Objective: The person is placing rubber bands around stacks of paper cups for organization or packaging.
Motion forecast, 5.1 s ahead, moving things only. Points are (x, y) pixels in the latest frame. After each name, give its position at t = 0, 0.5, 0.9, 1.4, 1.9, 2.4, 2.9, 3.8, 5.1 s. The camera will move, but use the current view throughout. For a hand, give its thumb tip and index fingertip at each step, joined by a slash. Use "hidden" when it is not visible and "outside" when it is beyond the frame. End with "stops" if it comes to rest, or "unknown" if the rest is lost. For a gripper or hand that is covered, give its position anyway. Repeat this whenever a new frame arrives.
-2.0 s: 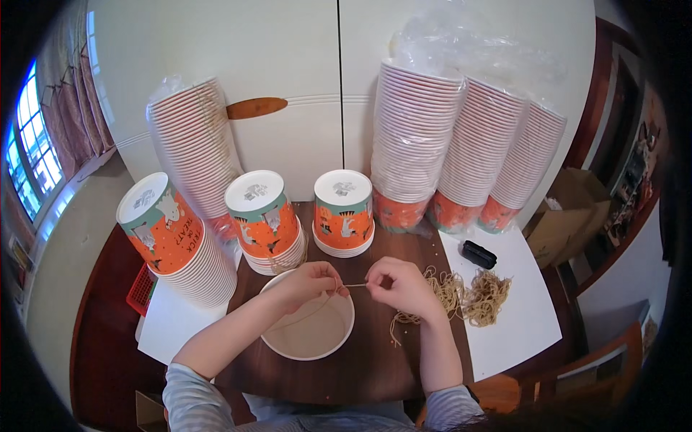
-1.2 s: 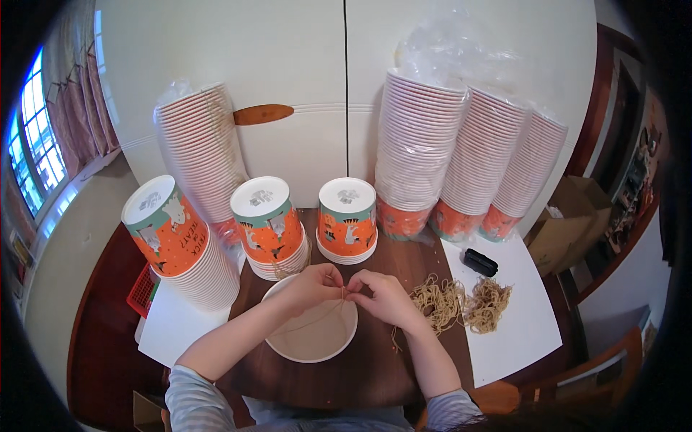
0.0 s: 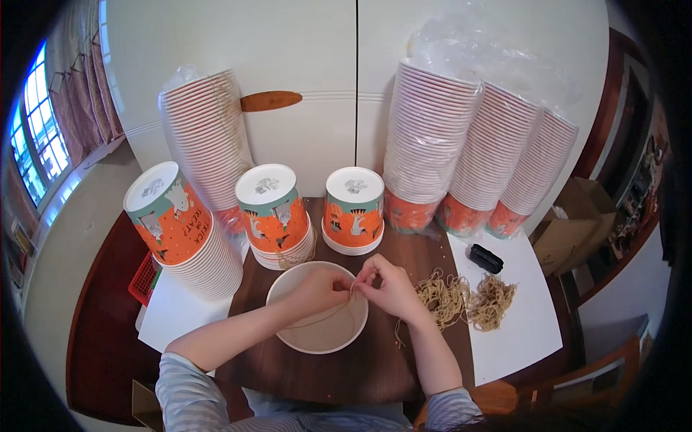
left hand: (350, 294)/(352, 291) (347, 293)/(350, 289) (347, 285)/(350, 279) (349, 284)/(351, 278) (352, 278)/(353, 275) (355, 283)/(355, 278) (358, 282)/(356, 280) (356, 284)/(356, 284) (355, 284)/(356, 287)

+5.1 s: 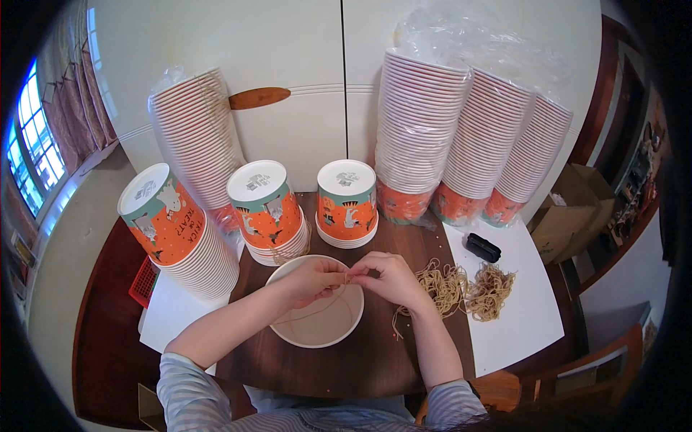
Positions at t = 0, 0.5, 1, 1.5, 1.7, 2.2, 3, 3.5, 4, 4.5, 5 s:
piece of tan twine: (345, 283) (353, 279) (352, 276) (352, 275) (354, 274) (352, 275) (354, 274) (355, 274) (358, 269) (361, 308) (354, 352)
left hand: (349, 277)/(351, 280) (353, 283)/(356, 281) (352, 276)/(353, 276) (351, 273)/(353, 273) (352, 275)/(349, 273) (345, 272)/(344, 266) (349, 272)/(351, 273) (349, 269)/(349, 270) (347, 276)/(344, 269) (339, 322)/(342, 324) (342, 365)/(344, 358)
right hand: (356, 280)/(354, 272) (360, 272)/(361, 268) (359, 269)/(360, 266) (361, 269)/(360, 266) (361, 270)/(359, 267) (360, 272)/(359, 270) (360, 272)/(358, 269) (359, 276)/(359, 275) (367, 268)/(369, 266) (368, 308)/(369, 304) (360, 360)/(360, 358)

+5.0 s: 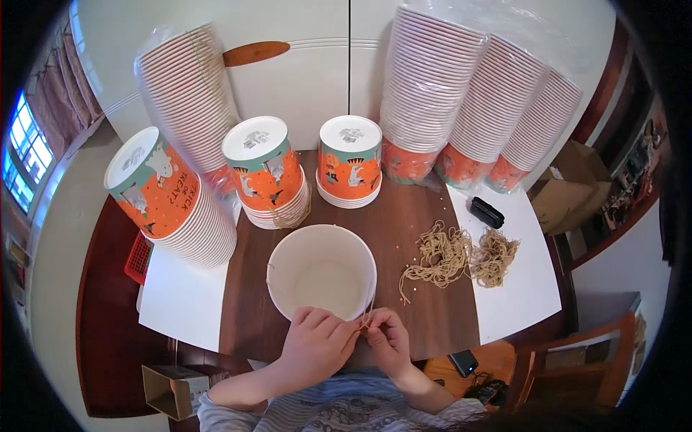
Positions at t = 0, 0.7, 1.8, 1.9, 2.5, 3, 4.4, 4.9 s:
orange Halloween paper bucket: (321, 276) (320, 283) (332, 281) (333, 281) (330, 273) (331, 270) (352, 278) (351, 280)
piece of tan twine: (364, 321) (366, 326) (376, 330) (378, 329) (352, 326) (369, 314) (365, 337) (370, 341)
left hand: (353, 335)/(355, 328) (354, 341)/(361, 335) (355, 351)/(358, 351) (355, 354)/(358, 353) (319, 348)/(325, 345) (361, 340)/(364, 324) (358, 344)/(363, 350) (362, 352)/(366, 352)
right hand: (370, 329)/(370, 326) (369, 334)/(361, 330) (390, 304)/(383, 306) (391, 302)/(384, 304) (376, 304)/(377, 303) (368, 319)/(373, 315) (373, 334)/(363, 334) (377, 326)/(371, 324)

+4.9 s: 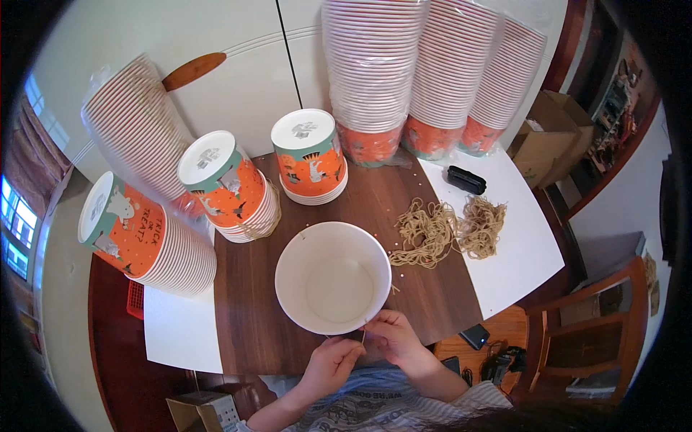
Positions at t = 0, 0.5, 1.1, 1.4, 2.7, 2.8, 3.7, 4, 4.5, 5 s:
orange Halloween paper bucket: (333, 279) (330, 279) (332, 277) (334, 270) (337, 241) (316, 235) (282, 183) (278, 156) (255, 109) (214, 141)
piece of tan twine: (363, 338) (370, 333) (387, 303) (391, 293) (348, 285) (318, 278) (277, 254) (278, 240) (268, 157) (238, 182)
left hand: (358, 351)/(362, 350) (360, 359)/(365, 355) (308, 347)/(306, 336) (314, 328)/(315, 311) (302, 306)/(305, 301) (301, 305)/(302, 299) (284, 252)/(281, 243) (272, 220)/(268, 207) (235, 198)/(224, 183) (203, 204)/(187, 188)
right hand: (368, 322)/(361, 321) (375, 311)/(370, 314) (384, 304)/(385, 310) (384, 303)/(386, 309) (408, 264)/(382, 221) (405, 256)/(379, 216) (394, 200)/(308, 177) (355, 155)/(299, 147) (303, 76)/(292, 83) (242, 94)/(242, 95)

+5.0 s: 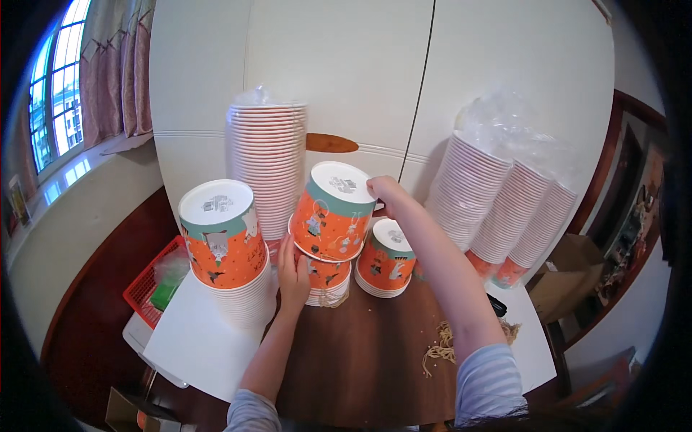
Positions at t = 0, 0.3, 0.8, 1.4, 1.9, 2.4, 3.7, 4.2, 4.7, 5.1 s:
orange Halloween paper bucket: (333, 213) (328, 224) (326, 238) stops
piece of tan twine: (338, 254) (334, 269) hidden hidden hidden hidden hidden hidden hidden hidden
orange Halloween paper bucket: (388, 254) (388, 254) (388, 254) (388, 254) (388, 254) (388, 254) (385, 261) (388, 256) (417, 218) (409, 313)
left hand: (302, 257)/(291, 237) (304, 255)/(291, 234) (319, 266)/(291, 237) (325, 271)/(292, 240) (325, 275)/(290, 245) (310, 281)/(286, 261) (369, 321)/(371, 305) (367, 320)/(376, 300) (371, 319)/(373, 301) (364, 317)/(370, 296)
right hand: (368, 187)/(363, 187) (355, 191)/(352, 195) (346, 203)/(345, 210) (344, 209)/(341, 214) (344, 210)/(342, 219) (361, 213)/(368, 213) (393, 262)/(395, 257) (401, 252)/(405, 247) (461, 221)/(466, 218) (454, 319)/(454, 323)

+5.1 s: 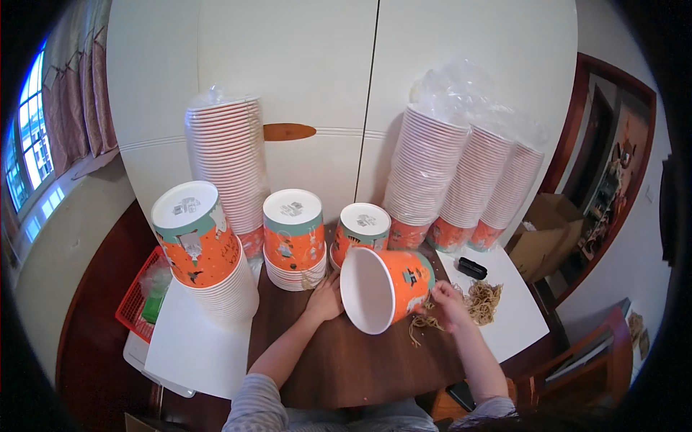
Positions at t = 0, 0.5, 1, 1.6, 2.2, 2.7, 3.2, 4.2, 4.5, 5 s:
orange Halloween paper bucket: (387, 287) (391, 313) (387, 315) (384, 321) (366, 307) (356, 298) (363, 299) (362, 337) (363, 346) (350, 342)
left hand: (346, 297)/(348, 276) (299, 280)/(293, 275) (299, 279)/(296, 271) (296, 285)/(302, 271) (315, 284)/(328, 283) (315, 284)/(327, 279) (322, 282)/(333, 279) (353, 297)/(344, 298) (357, 304)/(346, 303) (333, 304)/(333, 299)
right hand: (433, 287)/(433, 291) (433, 325)/(429, 325) (429, 326)/(426, 325) (428, 327)/(423, 326) (410, 324)/(405, 323) (393, 322)/(388, 322) (393, 316)/(402, 296) (360, 289)/(355, 293) (359, 300)/(354, 303) (394, 283)/(393, 282)

